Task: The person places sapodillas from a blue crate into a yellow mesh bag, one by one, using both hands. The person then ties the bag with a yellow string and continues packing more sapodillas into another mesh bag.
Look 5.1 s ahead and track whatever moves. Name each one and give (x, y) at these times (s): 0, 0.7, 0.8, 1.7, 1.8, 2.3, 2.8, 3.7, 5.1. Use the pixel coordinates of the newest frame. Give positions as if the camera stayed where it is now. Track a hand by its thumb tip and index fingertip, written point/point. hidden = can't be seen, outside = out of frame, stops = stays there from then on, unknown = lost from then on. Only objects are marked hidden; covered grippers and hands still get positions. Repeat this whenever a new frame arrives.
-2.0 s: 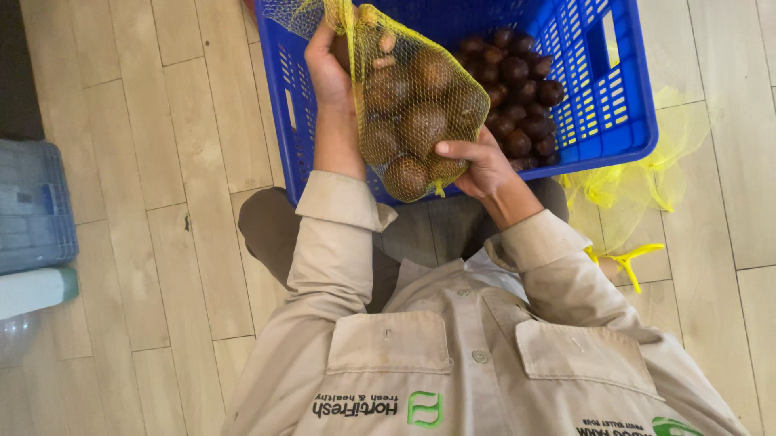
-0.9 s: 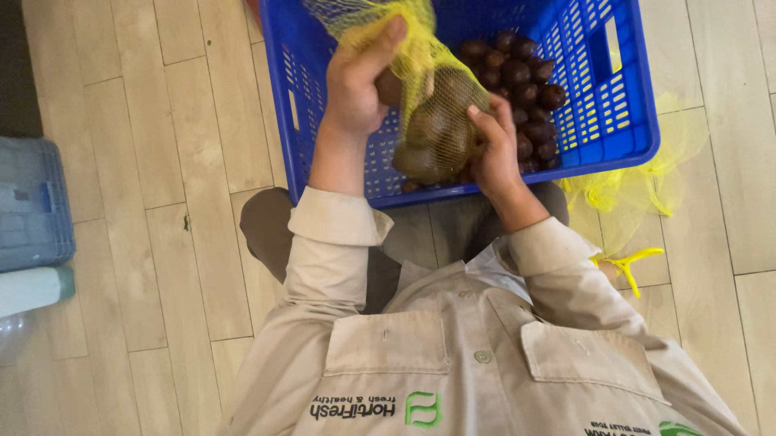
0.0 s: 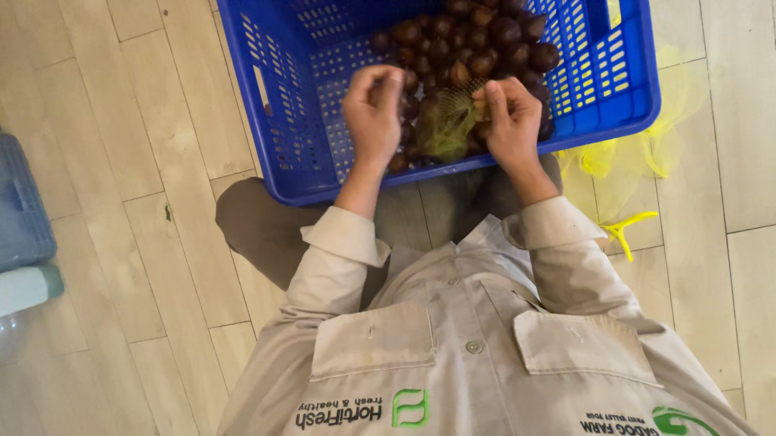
yellow mesh bag of fruit: (446, 127) (457, 128) (451, 128) (425, 125) (423, 122) (433, 136) (421, 133) (413, 118) (413, 130)
brown sapodilla: (377, 93) hidden hidden hidden hidden hidden (414, 141) hidden hidden
brown sapodilla: hidden hidden hidden hidden hidden hidden hidden (383, 58) (355, 83)
left hand: (400, 70)/(403, 71) (437, 107)/(435, 104) (422, 103)/(420, 102) (408, 91)/(401, 89) (401, 83)/(395, 84) (438, 101)/(446, 98) (423, 118)/(430, 133) (394, 51)/(387, 54) (342, 55)/(362, 58)
right hand: (490, 83)/(479, 99) (503, 80)/(488, 98) (508, 76)/(495, 100) (451, 134)/(440, 94) (444, 138)/(438, 87) (436, 158)/(431, 105) (432, 159)/(433, 85) (449, 153)/(431, 140) (448, 145)/(429, 134)

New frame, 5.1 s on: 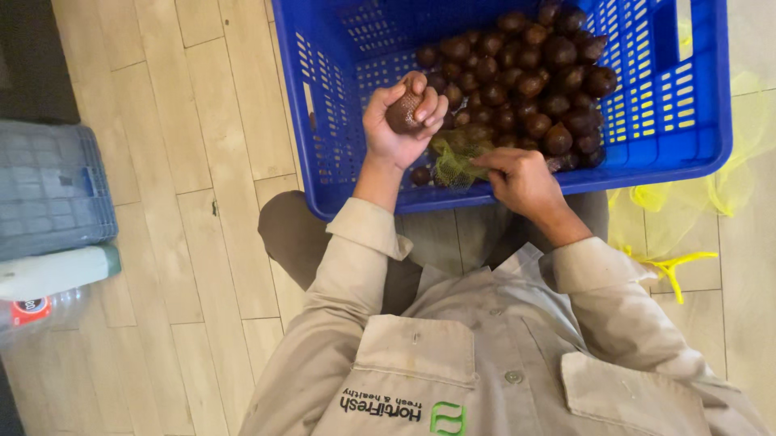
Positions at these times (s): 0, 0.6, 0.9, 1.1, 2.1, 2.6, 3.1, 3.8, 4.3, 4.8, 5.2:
yellow mesh bag of fruit: (458, 155) (456, 157) (460, 160) (463, 160) (483, 154) (470, 155) (489, 146) (473, 142) (479, 151) stops
brown sapodilla: (406, 111) (419, 102) (428, 125) (428, 125) (461, 167) hidden hidden hidden hidden hidden hidden
reddish-brown sapodilla: hidden hidden hidden hidden hidden hidden (534, 91) (478, 84) (455, 126) (455, 126) (447, 121)
left hand: (396, 85)/(415, 88) (431, 105)/(428, 86) (433, 111)/(438, 104) (442, 106)/(445, 109) (466, 142)/(477, 156) (481, 145)/(481, 151) (525, 102)/(542, 80) (471, 65)/(492, 54) (462, 135)/(465, 104) (481, 143)/(465, 102) (477, 136)/(454, 99)
right hand: (493, 172)/(475, 160) (496, 171)/(477, 157) (495, 170)/(477, 159) (496, 170)/(478, 160) (501, 165)/(486, 131) (501, 166)/(488, 140) (495, 175)/(490, 173) (499, 166)/(494, 164) stops

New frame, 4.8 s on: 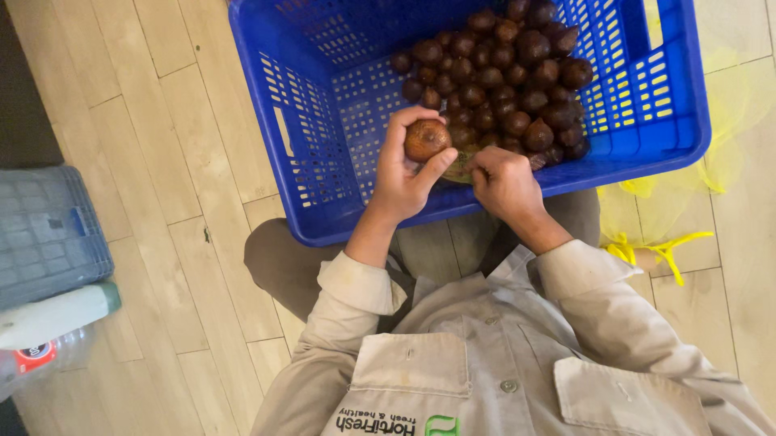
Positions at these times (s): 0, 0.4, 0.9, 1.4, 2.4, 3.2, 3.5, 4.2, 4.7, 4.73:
yellow mesh bag of fruit: (461, 157) (458, 157) (432, 156) (436, 157) (447, 155) (452, 151) (449, 154) (463, 141) (458, 146) (457, 147)
reddish-brown sapodilla: (427, 140) (419, 135) (249, 147) hidden hidden hidden hidden hidden hidden hidden
brown sapodilla: hidden hidden hidden hidden hidden (422, 71) (417, 106) (449, 183) (437, 194) (436, 196)
left hand: (455, 155)/(433, 115) (450, 148)/(422, 112) (251, 147)/(248, 136) (309, 162)/(302, 155) (426, 110)/(431, 78) (426, 44)/(437, 47) (415, 85)/(430, 83) (452, 151)/(464, 168) (465, 182)/(462, 176) (461, 182)/(459, 177)
right hand: (477, 167)/(473, 166) (478, 168)/(472, 167) (485, 165)/(479, 167) (494, 172)/(488, 175) (479, 181)/(474, 181) (481, 173)/(476, 173) (479, 168)/(475, 169) stops

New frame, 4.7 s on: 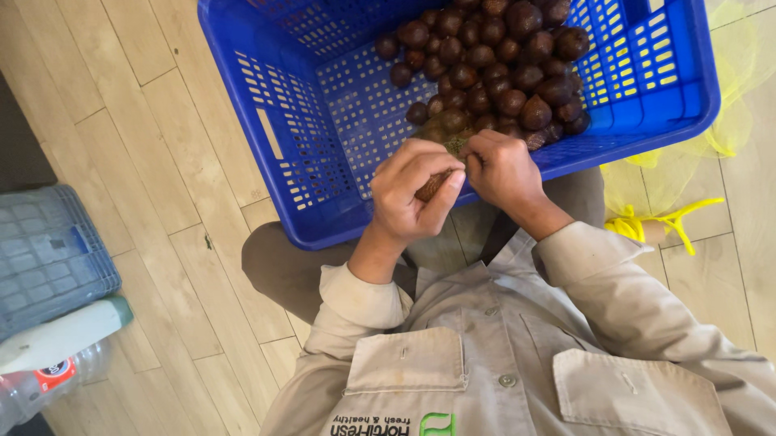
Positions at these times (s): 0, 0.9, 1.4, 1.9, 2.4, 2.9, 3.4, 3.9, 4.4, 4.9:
yellow mesh bag of fruit: (451, 130) (440, 140) (436, 142) (445, 144) (436, 145) (424, 137) (431, 131) (431, 151) (431, 128) (433, 122)
brown sapodilla: (432, 184) (382, 132) (366, 148) (455, 138) hidden hidden hidden hidden hidden hidden
brown sapodilla: (401, 75) (401, 75) (401, 75) (401, 75) (401, 75) (401, 75) (404, 93) (404, 87) (441, 182) (435, 170)
left hand: (456, 167)/(454, 162) (352, 123)/(390, 94) (339, 152)/(377, 121) (474, 131)/(474, 125) (435, 112)/(435, 129) (396, 97)/(400, 92) (414, 84)/(411, 74) (401, 79)/(416, 64) (426, 179)/(456, 152) (451, 189)/(449, 136)
right hand: (471, 153)/(468, 155) (471, 149)/(468, 152) (480, 152)/(459, 122) (484, 146)/(463, 110) (478, 150)/(460, 129) (472, 161)/(462, 162) (474, 156)/(468, 158) (472, 149)/(466, 150) stops

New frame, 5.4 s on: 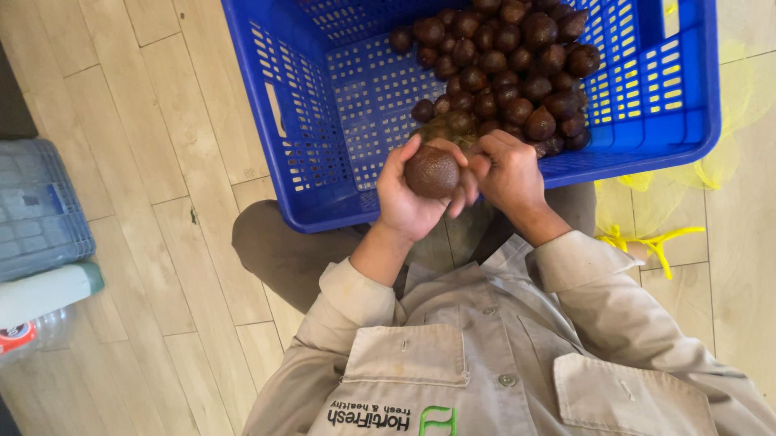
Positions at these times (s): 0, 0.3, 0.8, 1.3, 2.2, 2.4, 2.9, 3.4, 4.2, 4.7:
brown sapodilla: (432, 173) (404, 164) (462, 141) hidden hidden hidden hidden hidden hidden hidden
brown sapodilla: hidden hidden hidden hidden hidden hidden (429, 99) (453, 61) (443, 177) (440, 178)
left hand: (411, 138)/(457, 160) (377, 120)/(405, 138) (475, 141)/(458, 126) (423, 76)/(425, 91) (450, 67)/(445, 58) (465, 83)/(457, 37) (443, 101)/(426, 78) (447, 85)/(465, 37) (434, 163)/(458, 150) (450, 170)/(439, 165)
right hand: (479, 151)/(479, 154) (480, 151)/(475, 151) (489, 150)/(473, 119) (483, 162)/(478, 162) (486, 160)/(479, 162) (484, 160)/(479, 162) (482, 160)/(478, 162) (483, 153)/(477, 155) stops

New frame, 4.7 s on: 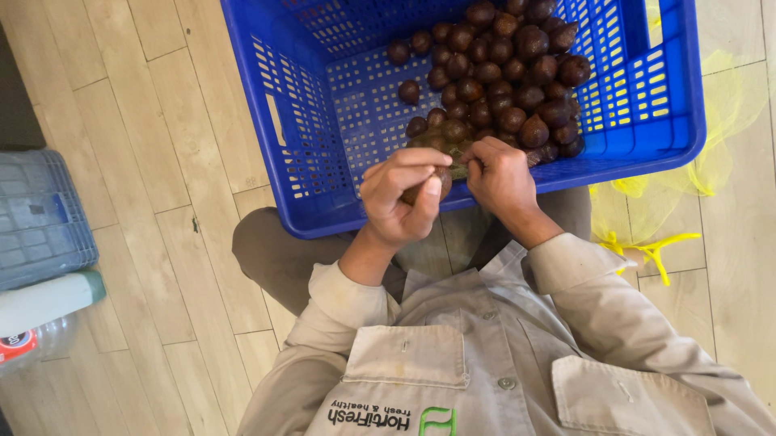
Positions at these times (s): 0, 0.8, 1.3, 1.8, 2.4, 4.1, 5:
brown sapodilla: (428, 184) (407, 166) (441, 173) (454, 163) hidden hidden hidden
left hand: (438, 176)/(427, 171) (439, 165)/(428, 141) (454, 185)/(450, 157) (474, 142)/(478, 144) (376, 130)/(367, 105) unknown
right hand: (473, 158)/(467, 158) (474, 158)/(469, 159) (480, 156)/(467, 140) (479, 155)/(464, 138) (481, 151)/(476, 150) (480, 136)/(475, 130) (490, 176)/(485, 174)

